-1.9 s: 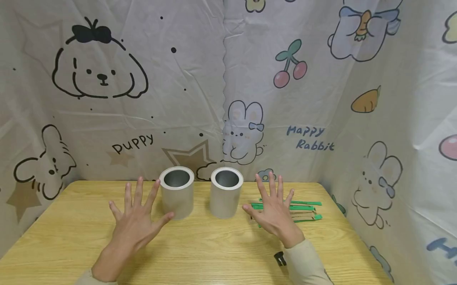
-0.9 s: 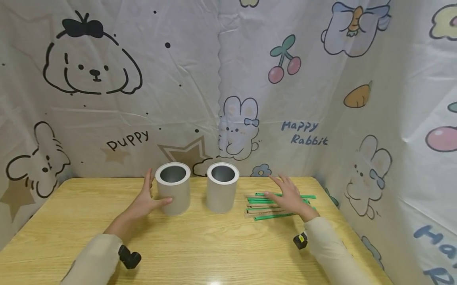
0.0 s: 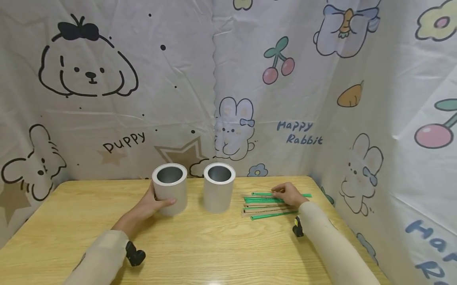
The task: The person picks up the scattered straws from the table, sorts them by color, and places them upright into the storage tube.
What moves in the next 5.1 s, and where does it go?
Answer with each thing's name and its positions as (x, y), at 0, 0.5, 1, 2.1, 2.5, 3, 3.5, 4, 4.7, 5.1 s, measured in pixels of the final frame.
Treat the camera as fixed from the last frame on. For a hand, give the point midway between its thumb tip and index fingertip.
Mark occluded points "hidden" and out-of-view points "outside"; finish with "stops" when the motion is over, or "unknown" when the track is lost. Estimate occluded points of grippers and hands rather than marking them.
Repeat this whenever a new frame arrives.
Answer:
green straw: (281, 195) (281, 194) (282, 194) (179, 150) (159, 178) stops
green straw: (276, 199) (276, 199) (276, 199) (276, 199) (276, 199) (276, 199) (276, 199) (275, 199) (265, 170) (198, 122)
right hand: (270, 191) (272, 192) (274, 192) (182, 144) (217, 146) (266, 183) (270, 195) (268, 197) (257, 162) (199, 124)

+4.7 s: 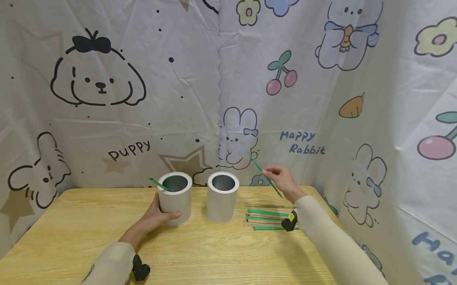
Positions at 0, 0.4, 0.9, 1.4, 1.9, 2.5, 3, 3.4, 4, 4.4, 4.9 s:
green straw: (268, 179) (203, 131) (168, 180) stops
green straw: (278, 214) (278, 214) (278, 214) (278, 214) (279, 214) (272, 198) (228, 148) (180, 147) (164, 182) stops
right hand: (260, 171) (205, 134) (191, 159) (252, 176) (268, 209) (266, 194) (227, 143) (184, 142) (227, 171) (258, 200) (263, 217)

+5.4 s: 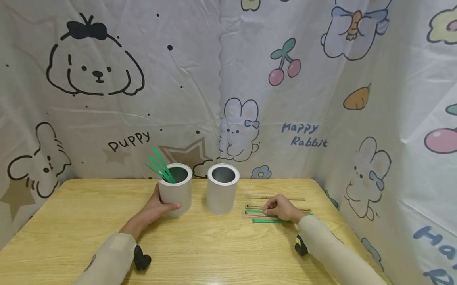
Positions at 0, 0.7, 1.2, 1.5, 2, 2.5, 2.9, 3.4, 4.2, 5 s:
green straw: (278, 212) (228, 131) (169, 172) stops
green straw: (285, 221) (285, 221) (285, 221) (285, 221) (285, 221) (291, 227) (292, 229) (274, 199) (192, 132) (166, 173)
right hand: (262, 208) (228, 122) unknown

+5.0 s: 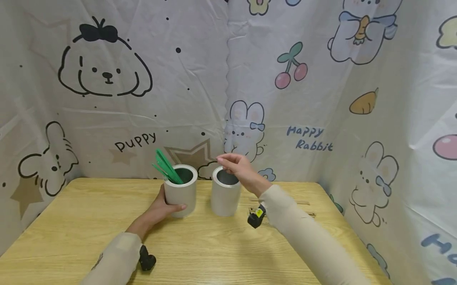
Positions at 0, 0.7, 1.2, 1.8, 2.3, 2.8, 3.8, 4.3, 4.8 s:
left hand: (179, 191) (179, 191) (177, 189) (171, 194) (163, 199) (164, 206) (192, 208) (210, 202) (217, 197)
right hand: (217, 158) (253, 174) (258, 183) (262, 186) (263, 190) (264, 195) stops

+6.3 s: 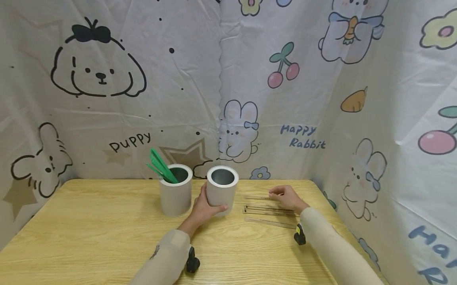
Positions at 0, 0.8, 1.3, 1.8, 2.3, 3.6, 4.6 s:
tan straw: (275, 199) (270, 176) (233, 139) (216, 173) stops
tan straw: (276, 208) (276, 208) (276, 208) (276, 208) (276, 208) (227, 147) (219, 174)
right hand: (268, 192) (264, 174) (233, 144) (253, 179) (272, 206) (228, 148) (269, 208)

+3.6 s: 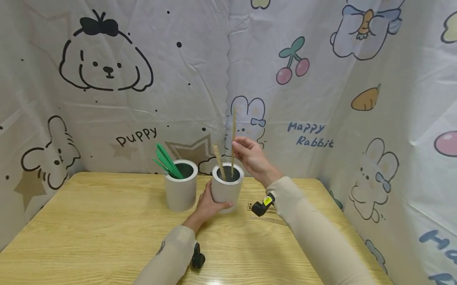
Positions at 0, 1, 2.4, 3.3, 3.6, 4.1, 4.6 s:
tan straw: (233, 143) (224, 170) stops
tan straw: (279, 213) (279, 212) (219, 170) stops
tan straw: (280, 209) (280, 209) (280, 209) (279, 211) (277, 195) (231, 136) (222, 169)
right hand: (234, 144) (273, 206) (241, 157) (274, 209) (265, 189) (233, 141) (240, 165)

